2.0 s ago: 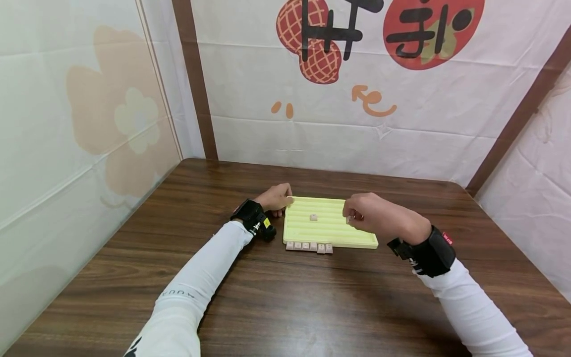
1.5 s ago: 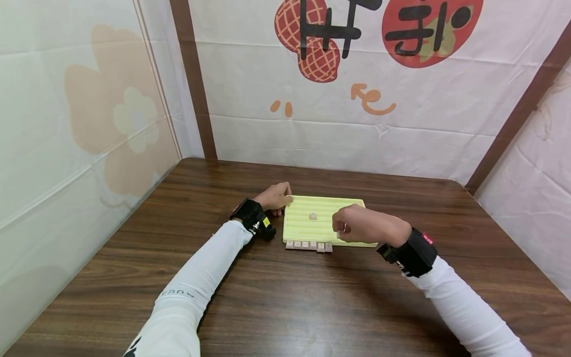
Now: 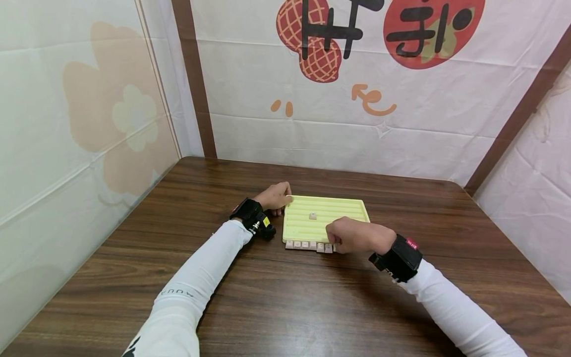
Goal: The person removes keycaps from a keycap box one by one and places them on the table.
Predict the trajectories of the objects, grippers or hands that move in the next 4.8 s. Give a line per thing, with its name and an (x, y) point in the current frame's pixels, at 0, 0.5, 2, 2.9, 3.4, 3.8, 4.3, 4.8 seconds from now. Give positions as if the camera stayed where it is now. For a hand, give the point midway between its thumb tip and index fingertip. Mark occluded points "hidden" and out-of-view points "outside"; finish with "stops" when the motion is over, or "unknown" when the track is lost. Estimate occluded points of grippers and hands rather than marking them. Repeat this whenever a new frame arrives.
right hand: (325, 244) (326, 244) (327, 234) (322, 212) (309, 211) (299, 212) (303, 215) (303, 215)

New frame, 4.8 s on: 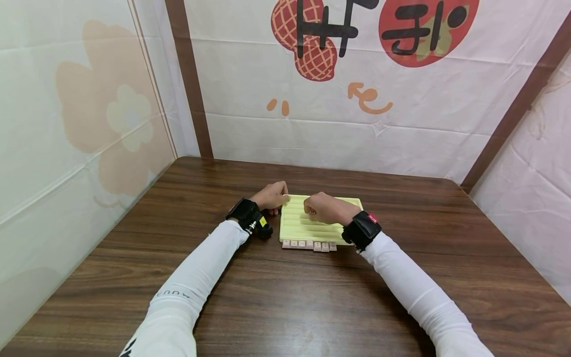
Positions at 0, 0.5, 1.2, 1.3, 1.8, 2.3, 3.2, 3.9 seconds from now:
pale pink keycap: hidden hidden (308, 212) (309, 211) (313, 205) (318, 215) (335, 243) (336, 246)
right hand: (300, 214) (299, 213) (297, 212) (296, 210) (299, 207) (306, 218) (329, 241) (327, 244)

